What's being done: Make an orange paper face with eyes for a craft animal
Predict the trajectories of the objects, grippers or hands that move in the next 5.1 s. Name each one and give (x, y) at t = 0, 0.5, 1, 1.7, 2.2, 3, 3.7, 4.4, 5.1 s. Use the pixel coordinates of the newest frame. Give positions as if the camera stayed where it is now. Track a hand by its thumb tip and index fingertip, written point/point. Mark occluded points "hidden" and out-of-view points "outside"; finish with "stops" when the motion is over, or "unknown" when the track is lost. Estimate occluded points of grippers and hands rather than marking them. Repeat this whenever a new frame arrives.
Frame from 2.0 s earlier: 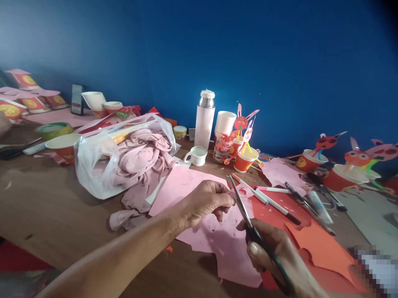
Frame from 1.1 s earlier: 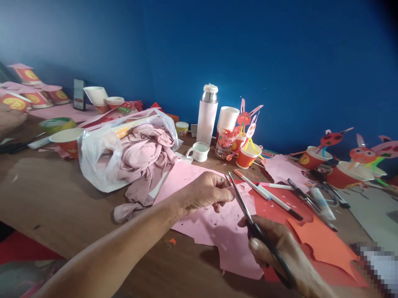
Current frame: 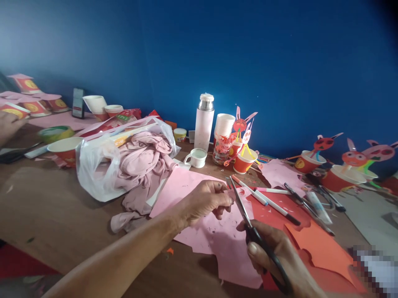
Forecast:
left hand: (234, 202)/(230, 202) (230, 203)/(228, 204) (230, 201)/(228, 204) (227, 201)/(228, 203) (226, 203)/(227, 204) (228, 201)/(227, 203) (224, 205)/(226, 205) (234, 200)/(229, 205) (229, 199)/(229, 200)

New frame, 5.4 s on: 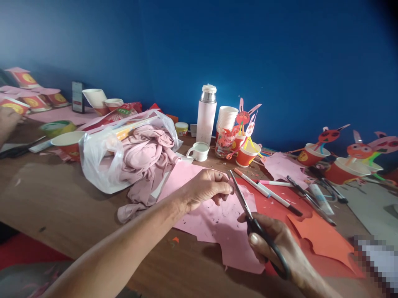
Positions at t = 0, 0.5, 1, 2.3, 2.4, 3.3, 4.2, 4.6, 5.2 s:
right hand: (246, 234)/(235, 223) (245, 239)/(236, 231) (242, 244)/(236, 233) (245, 235)/(236, 222) (244, 236)/(235, 222) (245, 240)/(243, 240) (250, 231)/(237, 218) (249, 231)/(236, 217) (246, 235)/(234, 223)

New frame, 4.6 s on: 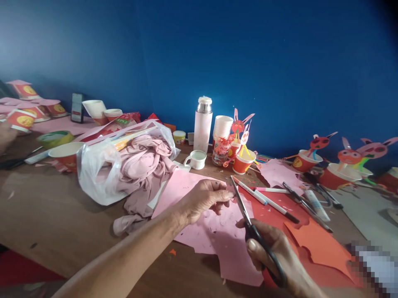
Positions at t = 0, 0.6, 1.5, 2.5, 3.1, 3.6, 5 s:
small pink paper cutout: (230, 190) (226, 194) (225, 194) (223, 194) (226, 191) (228, 189) (225, 187)
left hand: (234, 195)/(231, 198) (227, 200)/(227, 203) (226, 200)/(227, 203) (224, 203)/(223, 205) (229, 201)/(227, 202) (232, 195)/(227, 198) (228, 193)/(227, 193)
right hand: (245, 240)/(234, 227) (242, 245)/(232, 232) (241, 244)/(232, 235) (243, 247)/(234, 241) (245, 243)/(235, 233) (244, 240)/(234, 229) (243, 241)/(233, 230)

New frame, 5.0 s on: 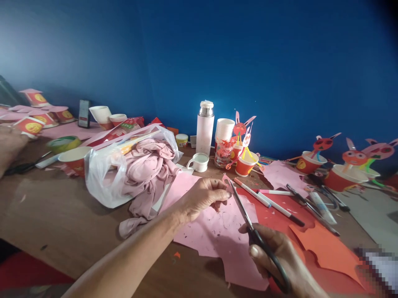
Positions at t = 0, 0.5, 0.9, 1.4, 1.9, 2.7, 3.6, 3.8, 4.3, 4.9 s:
small pink paper cutout: (228, 190) (227, 192) (226, 191) (224, 192) (228, 191) (226, 191) (225, 194) (224, 194) (221, 195) (228, 192)
left hand: (231, 196)/(230, 196) (229, 197)/(229, 197) (229, 198)/(227, 198) (226, 199)/(225, 201) (230, 198)/(229, 199) (228, 196)/(227, 197) (227, 199)/(227, 200) (226, 200)/(224, 202) (222, 202)/(223, 202) (230, 199)/(229, 201)
right hand: (247, 244)/(237, 233) (246, 248)/(235, 235) (247, 248)/(236, 235) (247, 251)/(236, 238) (247, 242)/(238, 234) (245, 246)/(235, 236) (244, 252)/(238, 247) (246, 251)/(237, 241) (244, 252)/(236, 242) (249, 243)/(239, 237)

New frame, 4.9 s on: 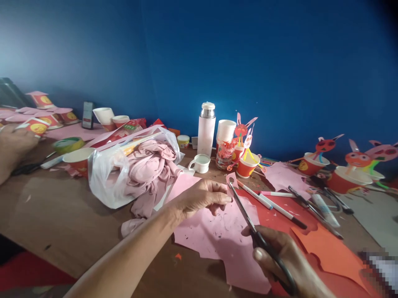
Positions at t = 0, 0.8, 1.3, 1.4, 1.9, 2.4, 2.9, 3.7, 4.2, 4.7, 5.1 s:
black-handled scissors: (256, 234) (254, 237) (254, 240) (255, 240) (254, 239) (259, 229) (277, 208) (268, 207) (250, 204) (235, 201) (235, 201)
small pink paper cutout: (229, 193) (225, 193) (221, 193) (222, 193) (220, 189) (225, 188) (238, 204) (225, 205) (221, 200) (223, 201) (237, 212)
pink paper scrap with holes: (231, 180) (232, 183) (232, 185) (232, 185) (227, 218) stops
left hand: (231, 200)/(230, 202) (223, 198)/(224, 198) (223, 199)/(220, 200) (222, 199)/(220, 201) (220, 195)/(218, 196) (225, 189)/(225, 194) (242, 206)/(234, 210) (228, 205)/(221, 214) (222, 202)/(219, 208) (224, 203)/(222, 210) (234, 213)/(234, 223)
right hand: (251, 245)/(240, 238) (247, 249)/(238, 241) (246, 253)/(237, 244) (246, 254)/(237, 245) (246, 251)/(241, 242) (249, 237)/(246, 223) (276, 225)/(274, 201) (286, 226)/(278, 217) unknown

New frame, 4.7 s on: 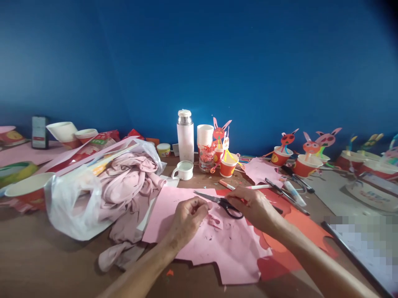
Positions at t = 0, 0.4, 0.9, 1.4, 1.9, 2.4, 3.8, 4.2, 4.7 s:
small pink paper cutout: (208, 205) (222, 213) hidden hidden hidden hidden hidden hidden hidden
left hand: (209, 207)/(208, 214) (219, 214)/(220, 224) (234, 226)/(239, 230) (233, 227)/(237, 233) (238, 220)/(238, 223) (237, 219)/(239, 216) (235, 209)/(230, 209) (233, 204)/(230, 210) (232, 201)/(226, 209)

